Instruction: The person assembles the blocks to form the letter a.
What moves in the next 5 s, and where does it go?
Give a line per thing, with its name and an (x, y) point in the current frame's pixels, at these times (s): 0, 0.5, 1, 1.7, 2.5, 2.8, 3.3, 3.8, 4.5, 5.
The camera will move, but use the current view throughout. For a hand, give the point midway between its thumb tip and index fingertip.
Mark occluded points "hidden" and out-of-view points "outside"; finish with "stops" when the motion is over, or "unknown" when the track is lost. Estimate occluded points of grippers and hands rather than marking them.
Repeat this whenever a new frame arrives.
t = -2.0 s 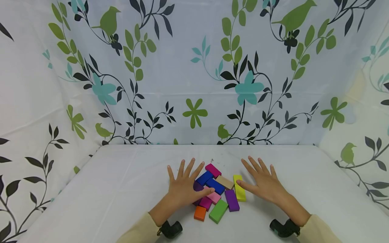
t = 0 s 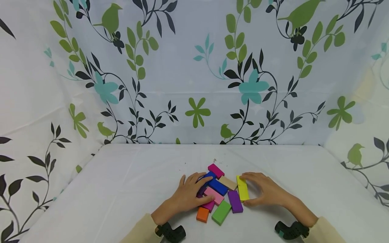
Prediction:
yellow block: (243, 188) (244, 187) (244, 184) (240, 177) (239, 173) (238, 172) (237, 173) (230, 176) stops
right hand: (238, 190) (239, 189) (239, 186) (239, 178) (239, 175) (238, 175) (238, 171) (236, 167) (226, 167) (216, 169)

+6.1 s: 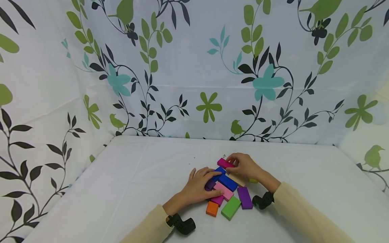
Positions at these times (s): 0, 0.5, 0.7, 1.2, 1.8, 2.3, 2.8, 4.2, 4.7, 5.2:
magenta block: (226, 164) (228, 162) (232, 157) (236, 155) (239, 157) stops
right hand: (223, 165) (226, 162) (230, 157) (235, 155) (237, 157) (237, 159) (237, 159) (235, 160) (231, 171) (232, 177)

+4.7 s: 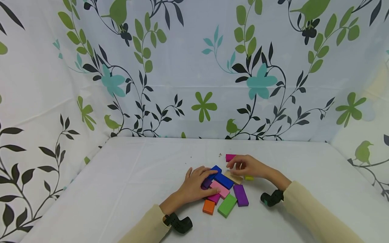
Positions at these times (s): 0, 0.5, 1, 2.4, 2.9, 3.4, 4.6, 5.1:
natural wood block: (233, 177) (232, 177) (233, 177) (231, 175) (231, 175) (230, 173) (226, 170) (226, 170)

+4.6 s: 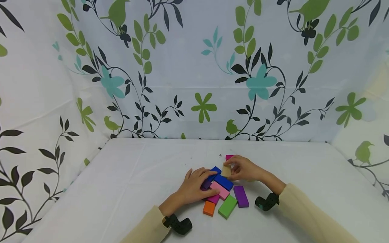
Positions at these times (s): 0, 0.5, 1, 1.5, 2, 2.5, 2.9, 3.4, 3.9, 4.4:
natural wood block: (226, 171) (226, 170) (224, 169) (223, 167) (221, 166) (218, 166) stops
right hand: (223, 171) (224, 172) (221, 170) (221, 168) (220, 168) (219, 166) (218, 165) stops

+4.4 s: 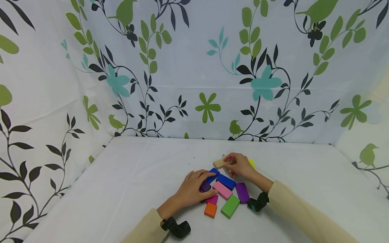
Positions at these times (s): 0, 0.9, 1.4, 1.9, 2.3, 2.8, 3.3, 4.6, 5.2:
right hand: (221, 163) (242, 158) (245, 162) (246, 161) (247, 161) (247, 163) (240, 168) (220, 191) (212, 204)

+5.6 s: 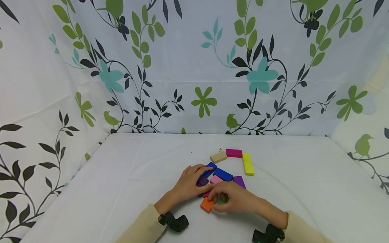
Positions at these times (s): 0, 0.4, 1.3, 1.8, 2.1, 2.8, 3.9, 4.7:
small orange block: (207, 205) (207, 206) (208, 205) (215, 199) (221, 194) (234, 182) (249, 177) (251, 178)
right hand: (207, 203) (204, 204) (205, 205) (212, 200) (218, 195) (231, 183) (247, 179) (249, 180)

